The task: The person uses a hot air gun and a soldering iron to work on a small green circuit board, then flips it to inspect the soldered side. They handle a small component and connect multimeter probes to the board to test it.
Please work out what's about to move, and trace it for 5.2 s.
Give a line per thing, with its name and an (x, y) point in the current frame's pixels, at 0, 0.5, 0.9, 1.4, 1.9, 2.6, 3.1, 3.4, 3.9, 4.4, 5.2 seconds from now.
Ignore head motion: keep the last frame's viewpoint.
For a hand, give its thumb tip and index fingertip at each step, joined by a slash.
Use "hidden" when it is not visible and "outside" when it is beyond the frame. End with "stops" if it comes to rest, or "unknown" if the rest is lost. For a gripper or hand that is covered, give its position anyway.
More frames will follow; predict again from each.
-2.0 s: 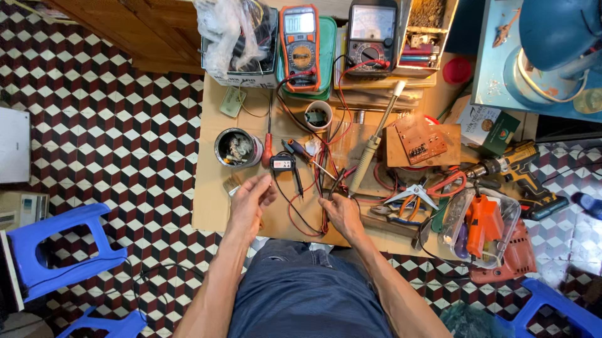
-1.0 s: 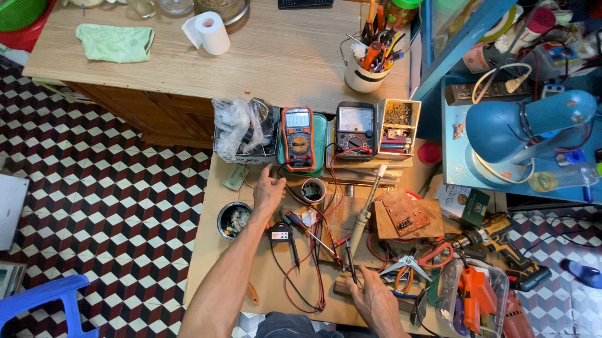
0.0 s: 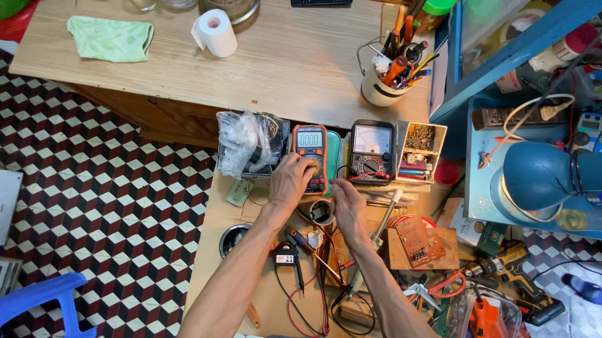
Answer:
red and black multimeter probes: (346, 266) (346, 266) (346, 266) (346, 266) (346, 266) (346, 266) (346, 266) (343, 261) (353, 265) (358, 290) (383, 294)
left hand: (314, 170)/(310, 163) (312, 166)/(303, 171) (305, 184)/(285, 168) (310, 201)/(287, 169) (309, 201)/(287, 169) (307, 200)/(285, 169) (300, 219)/(294, 219) (308, 213)/(314, 219) (327, 247)/(352, 244) (361, 285)/(367, 267) (394, 320)/(396, 303)
right hand: (335, 186)/(330, 182) (320, 186)/(320, 178) (322, 168)/(327, 169) (307, 168)/(320, 167) (314, 176)/(319, 172) (313, 172)/(312, 170) (371, 246)/(368, 253) (345, 272)/(352, 250) (362, 263)/(357, 275) (393, 316)/outside (454, 286)/(429, 273)

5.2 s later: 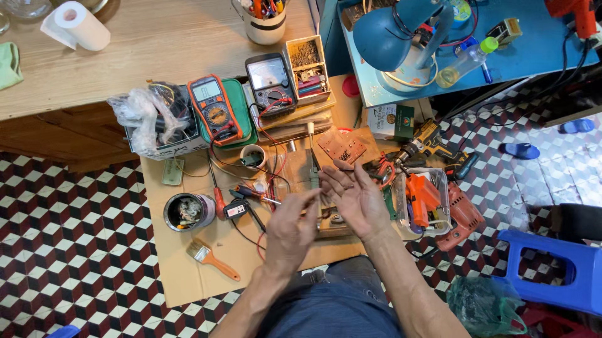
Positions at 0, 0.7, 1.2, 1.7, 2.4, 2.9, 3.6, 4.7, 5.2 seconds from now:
red and black multimeter probes: (315, 199) (347, 166) (350, 170) (367, 152) (368, 163) (352, 170) (349, 174) (343, 179) (341, 189)
tiny electronic component: hidden hidden hidden hidden (344, 148) (347, 153) (341, 158) (337, 162) (338, 169)
left hand: (315, 207)/(313, 193) (322, 175)/(323, 173) (345, 161)/(346, 164) (375, 146)/(374, 146) (335, 152)/(335, 150) (342, 157)/(341, 154) (335, 160)/(340, 157) (332, 163)/(332, 161) (330, 173)/(329, 168)
right hand: (362, 163)/(339, 162) (352, 194)/(345, 211) (370, 176)/(357, 169) (374, 156)/(358, 160) (375, 167)/(365, 170) (360, 175)/(352, 182) (356, 181)/(349, 183) (348, 183)/(340, 188) (354, 169)/(339, 162)

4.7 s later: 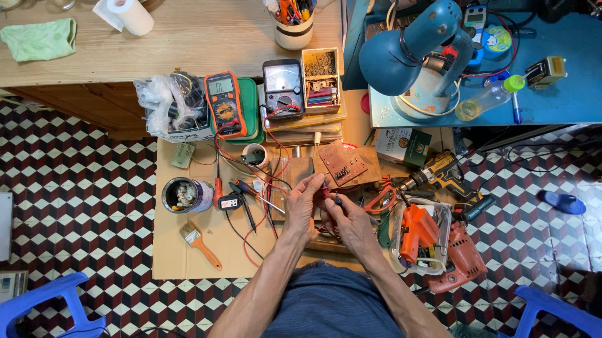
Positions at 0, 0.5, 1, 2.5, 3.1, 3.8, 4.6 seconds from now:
red and black multimeter probes: (330, 195) (326, 205) (325, 207) (324, 207) (325, 207) (322, 208) (323, 212)
left hand: (318, 177)/(321, 176) (313, 188)/(316, 183) stops
right hand: (327, 200)/(321, 204) (335, 188)/(326, 178) (332, 189)/(323, 183) (331, 189)/(324, 181) (335, 185)/(325, 181) (328, 187)/(325, 187) (331, 185)/(328, 190)

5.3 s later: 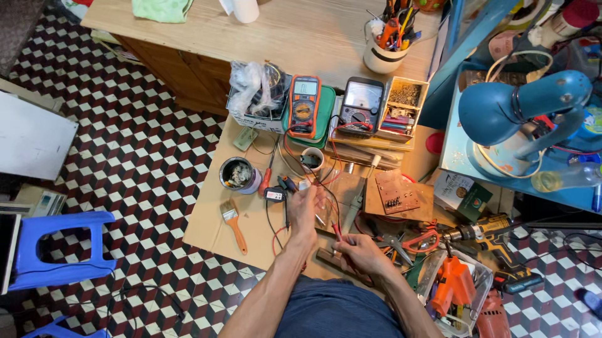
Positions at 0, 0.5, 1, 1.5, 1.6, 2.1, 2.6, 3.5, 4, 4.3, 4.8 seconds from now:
brown and green circuit board: (396, 192) (396, 192) (396, 192) (396, 192) (396, 192) (390, 202) (421, 186) (433, 181) stops
red and black multimeter probes: (338, 235) (333, 228) (332, 211) stops
left hand: (313, 186)/(319, 190) (329, 191)/(330, 192) (385, 131)/(382, 130) (383, 140)/(378, 141) (380, 176)/(374, 174) (377, 224)/(368, 181) (402, 205)/(400, 161) (410, 191)/(404, 179) (411, 192)/(411, 185) (408, 190)/(412, 185) (406, 191)/(406, 187)
right hand: (337, 244)/(338, 253) (348, 246)/(356, 240) (367, 295)/(365, 298) (405, 251)/(396, 256) (409, 238)/(398, 244) (399, 221)/(399, 216) (430, 208)/(423, 205) (443, 207)/(434, 201) (440, 208)/(431, 202) (440, 207)/(431, 203) (443, 208)/(436, 204)

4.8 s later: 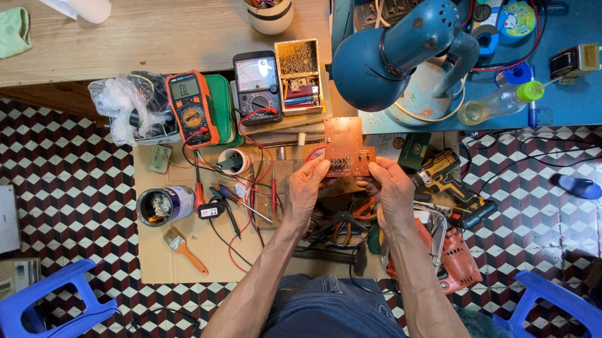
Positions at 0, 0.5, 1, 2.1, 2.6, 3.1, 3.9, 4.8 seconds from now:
brown and green circuit board: (347, 148) (343, 149) (344, 153) (340, 157) (343, 157) (342, 158) (340, 166) (337, 167)
left hand: (325, 164)/(331, 153) (328, 171)/(324, 159) (329, 172)/(324, 160) (325, 175)/(321, 163) (326, 173)/(321, 159) (325, 173)/(321, 160) (319, 186)/(331, 163) (315, 169)/(323, 165)
right hand: (374, 164)/(369, 159) (371, 166)/(370, 160) (368, 171)/(365, 167) (365, 171)/(363, 168) (367, 173)/(363, 170) (366, 174)/(361, 171) (368, 173)/(365, 163) (360, 177)/(354, 177)

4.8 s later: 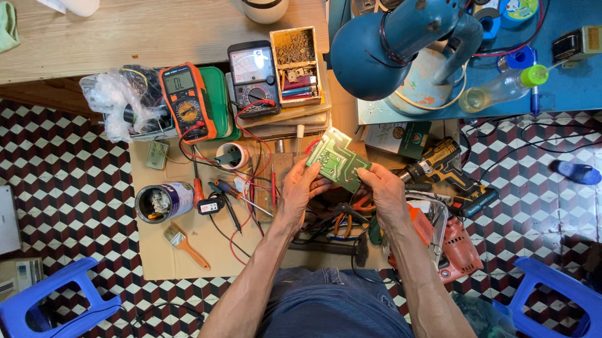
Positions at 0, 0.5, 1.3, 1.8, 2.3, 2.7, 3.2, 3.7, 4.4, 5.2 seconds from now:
brown and green circuit board: (338, 161) (339, 161) (340, 161) (339, 161) (339, 168) (336, 168) (324, 168) (486, 167) outside hidden
left hand: (315, 163)/(322, 159) (324, 173)/(325, 158) (323, 174)/(327, 157) (323, 175)/(328, 160) (314, 170)/(321, 160) (313, 169)/(320, 161) (300, 167)/(298, 146) (350, 166)/(355, 158) (308, 182)/(315, 195) (245, 214)/(239, 205)
right hand: (361, 170)/(355, 170) (364, 169)/(356, 167) (365, 169)/(357, 170) (364, 170)/(357, 171) (362, 174)/(356, 176) (360, 174)/(353, 173) (354, 196)/(347, 176) (497, 187)/(483, 182) (500, 125)/(485, 138) (345, 231)/(353, 217)

